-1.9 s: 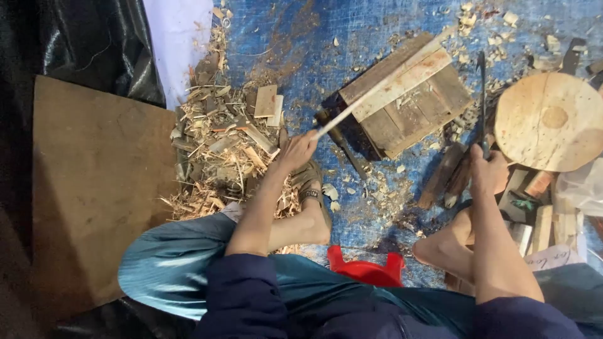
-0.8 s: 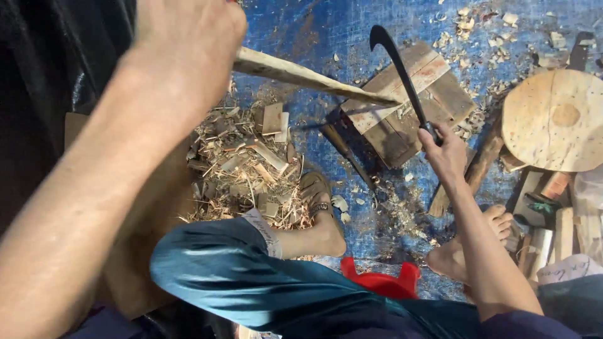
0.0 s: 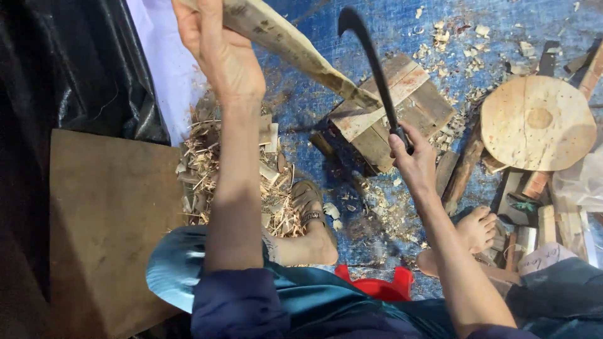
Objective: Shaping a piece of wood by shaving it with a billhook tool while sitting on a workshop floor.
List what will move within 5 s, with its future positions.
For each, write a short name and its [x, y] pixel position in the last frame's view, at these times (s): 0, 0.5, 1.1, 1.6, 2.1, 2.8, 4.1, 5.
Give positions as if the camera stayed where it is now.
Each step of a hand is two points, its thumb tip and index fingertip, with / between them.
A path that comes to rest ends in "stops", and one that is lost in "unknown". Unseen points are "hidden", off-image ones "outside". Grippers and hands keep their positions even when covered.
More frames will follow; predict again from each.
long tapered pale wooden slat: [287, 40] [313, 42] [314, 42] [318, 44] [303, 48] [297, 45] [293, 48] [276, 53]
black billhook with long handle: [398, 132] [398, 156] [396, 152] [390, 148] [393, 156] [392, 134] [386, 143] [388, 137]
left hand: [211, 5]/outside [285, 3]/[313, 1] [291, 1]/[317, 3] outside outside/[304, 1] outside/[294, 1] outside/[293, 1] [262, 16]/[284, 25]
right hand: [391, 137]/[397, 122] [396, 162]/[401, 142] [394, 157]/[399, 133] [392, 156]/[392, 133] [395, 162]/[394, 138] [391, 148]/[393, 121] [385, 159]/[387, 131] [389, 155]/[389, 127]

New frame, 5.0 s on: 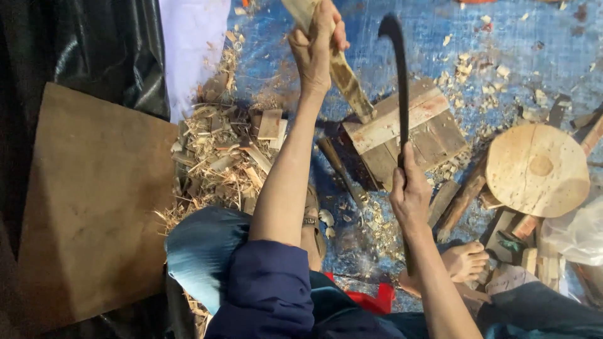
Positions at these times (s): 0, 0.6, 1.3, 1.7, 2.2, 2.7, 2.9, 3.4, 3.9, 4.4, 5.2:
long tapered pale wooden slat: [330, 52] [325, 52] [347, 37] [344, 33] [343, 46] [331, 44] [330, 48] [335, 46] [326, 50] [323, 41] [325, 50]
black billhook with long handle: [403, 155] [386, 176] [394, 173] [394, 170] [394, 174] [395, 160] [389, 174] [390, 173] [389, 175] [385, 169] [377, 173]
left hand: [330, 13]/[343, 27] [327, 17]/[342, 29] [359, 23]/[371, 36] [358, 23]/[365, 31] [354, 34]/[363, 41] [343, 37]/[354, 48] [344, 40]/[353, 47] [347, 36]/[357, 48] [336, 37]/[347, 46] [332, 31]/[344, 43] [339, 33]/[346, 44]
right hand: [400, 172]/[407, 146] [390, 183]/[394, 159] [391, 183]/[397, 160] [394, 182]/[399, 159] [395, 182]/[400, 158] [396, 177]/[403, 150] [392, 182]/[397, 158] [388, 181]/[391, 158] [389, 182]/[393, 157] [384, 181]/[389, 155] [374, 182]/[380, 156]

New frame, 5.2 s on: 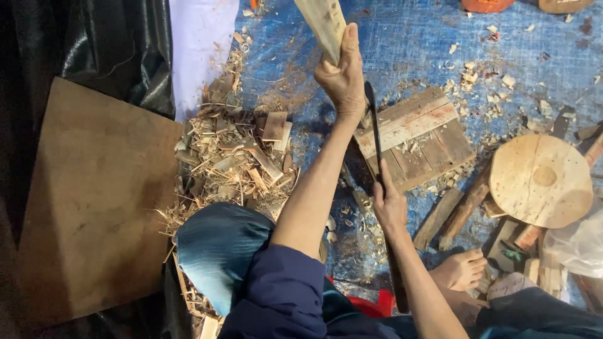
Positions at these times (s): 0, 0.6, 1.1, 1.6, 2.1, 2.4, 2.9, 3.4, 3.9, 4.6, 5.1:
long tapered pale wooden slat: [337, 52] [331, 53] [328, 57] [335, 57] [336, 54] [340, 50] [348, 44] [347, 48] [353, 51] stops
black billhook with long handle: [381, 176] [393, 172] [396, 170] [400, 169] [397, 167] [400, 167] [400, 164] [402, 168] [408, 168] [394, 169] [395, 169]
left hand: [353, 35]/[358, 47] [352, 46]/[362, 54] [353, 48]/[361, 63] [359, 50]/[368, 69] [359, 48]/[368, 68] [364, 50]/[370, 68] [370, 56]/[376, 73] [367, 54]/[374, 74] [373, 58]/[378, 74] [378, 60]/[381, 73] [372, 52]/[378, 66]
right hand: [378, 185]/[384, 159] [392, 181]/[400, 157] [393, 179]/[399, 152] [397, 178]/[407, 151] [392, 178]/[399, 152] [397, 176]/[408, 150] [399, 179]/[408, 153] [399, 177]/[410, 152] [400, 176]/[412, 153] [392, 180]/[401, 154] [391, 179]/[403, 155]

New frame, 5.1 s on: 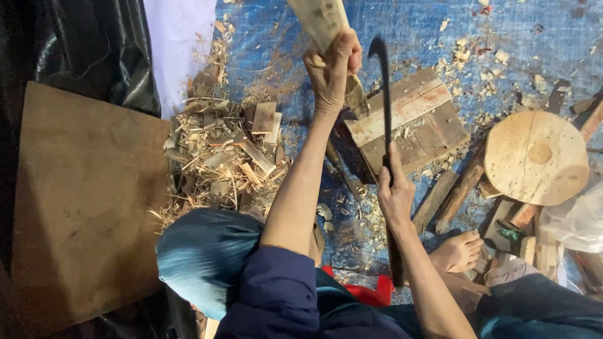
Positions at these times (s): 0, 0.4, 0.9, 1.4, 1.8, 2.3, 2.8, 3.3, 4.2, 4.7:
long tapered pale wooden slat: [335, 45] [333, 43] [312, 42] [313, 42] [311, 47] [320, 49] [312, 46] [315, 49] [310, 47] [392, 116]
black billhook with long handle: [387, 160] [387, 161] [394, 169] [398, 162] [398, 162] [390, 166] [385, 171] [386, 173] [383, 170] [418, 155]
left hand: [351, 42]/[359, 57] [349, 39]/[357, 56] [330, 34]/[340, 52] [335, 37]/[343, 51] [330, 36]/[340, 54] [341, 39]/[347, 53] [329, 39]/[338, 54] [335, 40]/[340, 51] [328, 43]/[334, 50] [290, 74]/[311, 81]
right hand: [384, 171]/[394, 145] [386, 173]/[395, 148] [393, 179]/[401, 153] [393, 172]/[401, 148] [398, 173]/[405, 147] [389, 177]/[392, 153] [388, 182]/[393, 157] [386, 180]/[389, 156] [382, 178]/[388, 154] [396, 162]/[427, 139]

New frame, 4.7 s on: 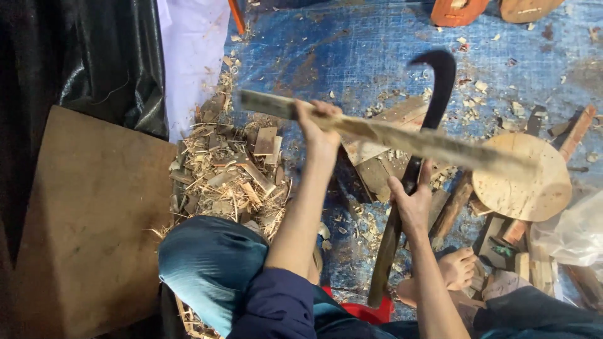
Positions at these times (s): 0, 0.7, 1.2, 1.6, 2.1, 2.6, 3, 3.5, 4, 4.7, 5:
long tapered pale wooden slat: [386, 136] [346, 177] [339, 179] [335, 161] [296, 70] [312, 47] [320, 52] [329, 44] [337, 50] [333, 69] [324, 58]
black billhook with long handle: [413, 171] [402, 168] [405, 181] [414, 181] [401, 177] [381, 183] [386, 176] [389, 171] [396, 171] [393, 198] [389, 175]
left hand: [293, 99]/[312, 104] [365, 163]/[361, 149] [338, 207]/[346, 204] [336, 167]/[342, 170] [270, 50]/[279, 19] [322, 41]/[322, 31] [327, 29]/[339, 43] [338, 26]/[348, 39] [348, 32]/[357, 46] [338, 39]/[349, 57] [332, 39]/[342, 50]
right hand: [392, 178]/[420, 157] [391, 175]/[412, 152] [395, 183]/[415, 160] [404, 179]/[426, 157] [386, 178]/[415, 150] [371, 193]/[384, 159] [377, 183]/[389, 153] [382, 181]/[395, 152] [386, 184]/[400, 154] [387, 200]/[394, 174] [384, 181]/[397, 153]

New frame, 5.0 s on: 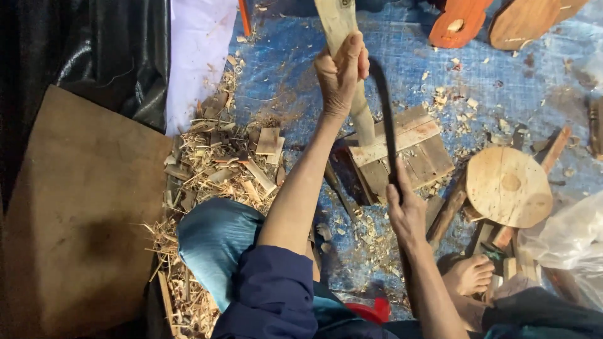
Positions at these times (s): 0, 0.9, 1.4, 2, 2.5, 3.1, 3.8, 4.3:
black billhook with long handle: [394, 181] [387, 187] [394, 188] [380, 193] [400, 179] [389, 184] [384, 195] [385, 184]
left hand: [359, 42]/[366, 55] [361, 39]/[368, 60] [373, 46]/[379, 54] [365, 44]/[369, 57] [358, 46]/[365, 64] [353, 33]/[362, 51] [349, 31]/[360, 45] [352, 28]/[360, 40]
right hand: [389, 187]/[402, 160] [385, 193]/[395, 167] [390, 193]/[402, 167] [381, 202]/[388, 177] [393, 188]/[409, 162] [387, 191]/[394, 166] [383, 200]/[387, 177] [387, 194]/[393, 169]

